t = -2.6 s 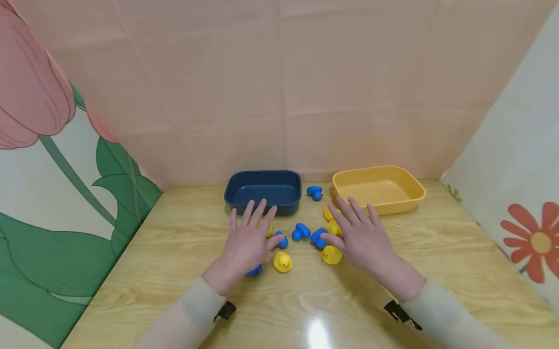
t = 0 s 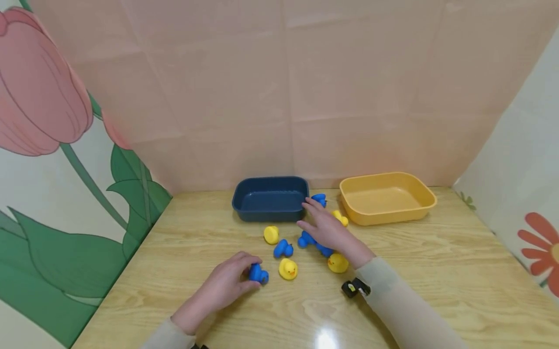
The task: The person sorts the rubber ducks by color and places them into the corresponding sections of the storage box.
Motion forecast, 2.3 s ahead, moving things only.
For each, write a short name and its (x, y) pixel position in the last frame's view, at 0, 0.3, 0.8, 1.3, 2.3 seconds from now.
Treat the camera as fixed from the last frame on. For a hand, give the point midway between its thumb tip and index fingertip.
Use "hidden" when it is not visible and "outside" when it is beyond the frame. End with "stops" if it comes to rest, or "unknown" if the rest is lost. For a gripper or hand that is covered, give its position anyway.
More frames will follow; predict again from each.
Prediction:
blue rubber duck: (259, 274) (259, 256) (260, 219) (263, 201) (265, 194)
left hand: (271, 274) (269, 255) (270, 218) (272, 201) (274, 195)

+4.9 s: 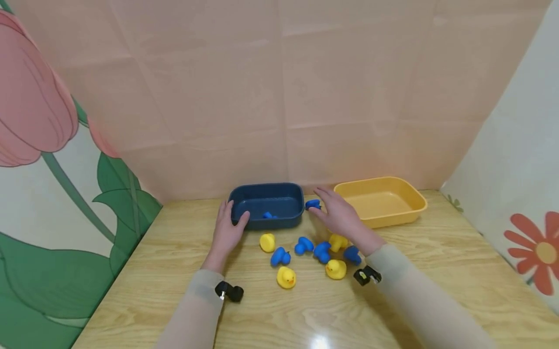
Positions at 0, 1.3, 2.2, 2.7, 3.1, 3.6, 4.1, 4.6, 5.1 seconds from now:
blue rubber duck: (313, 206) (313, 205) (314, 207) (315, 204) (313, 199) (302, 195) (292, 197) (278, 201) (278, 201)
right hand: (323, 198) (322, 205) (325, 210) (325, 207) (323, 202) (312, 197) (301, 200) stops

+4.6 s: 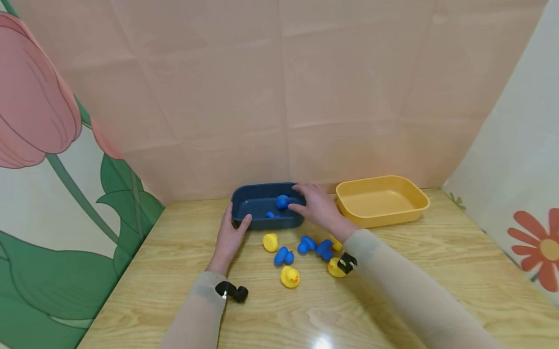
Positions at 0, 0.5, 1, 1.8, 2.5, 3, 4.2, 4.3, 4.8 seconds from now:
blue rubber duck: (284, 257) (284, 257) (284, 257) (284, 257) (284, 257) (282, 256) (284, 235) (285, 228) (288, 205)
right hand: (301, 198) (302, 200) (302, 211) (291, 238) (290, 251) (291, 255) (294, 235) (295, 228) (298, 206)

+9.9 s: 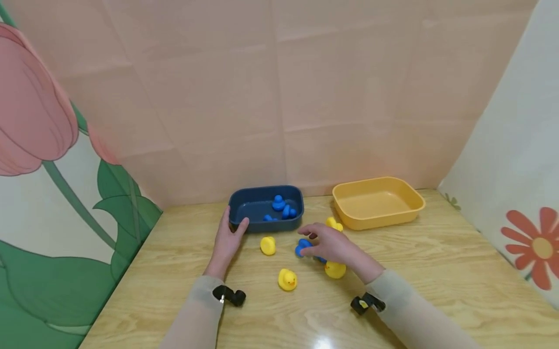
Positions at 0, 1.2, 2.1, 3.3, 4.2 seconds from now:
blue rubber duck: (303, 247) (304, 248) (303, 242) (297, 207) (289, 198)
right hand: (310, 242) (312, 245) (312, 241) (308, 207) (299, 196)

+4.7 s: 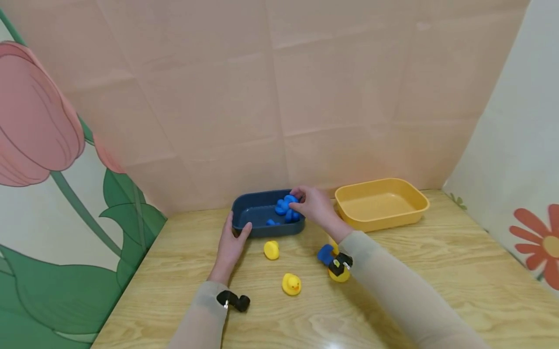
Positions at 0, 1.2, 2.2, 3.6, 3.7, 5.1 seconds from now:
blue rubber duck: (290, 203) (288, 220) stops
right hand: (300, 200) (306, 201) (323, 218) (331, 244) (331, 245) (334, 252)

